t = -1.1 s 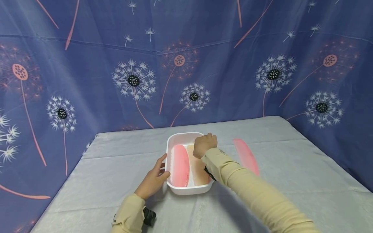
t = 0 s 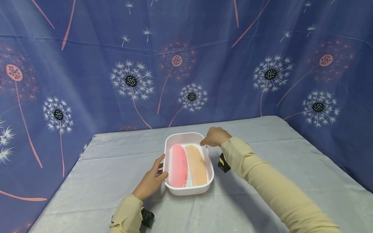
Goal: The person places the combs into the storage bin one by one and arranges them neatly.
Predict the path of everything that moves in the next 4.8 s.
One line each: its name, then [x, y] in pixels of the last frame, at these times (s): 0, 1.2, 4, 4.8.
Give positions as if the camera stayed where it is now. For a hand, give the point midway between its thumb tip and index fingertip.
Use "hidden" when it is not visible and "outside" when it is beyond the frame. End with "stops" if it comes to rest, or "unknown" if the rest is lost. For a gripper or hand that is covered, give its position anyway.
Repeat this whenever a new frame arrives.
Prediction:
right hand: [210, 146] [236, 142] [249, 154] [249, 153]

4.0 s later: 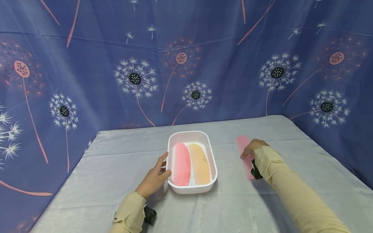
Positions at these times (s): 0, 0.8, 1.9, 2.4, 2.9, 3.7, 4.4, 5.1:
pink plastic comb: [246, 157] [246, 158] [240, 153] [238, 148] [233, 142] [210, 136] [185, 149] [181, 161]
right hand: [253, 154] [253, 153] [247, 147] [243, 144] [238, 136] [215, 128] [190, 143] [186, 154]

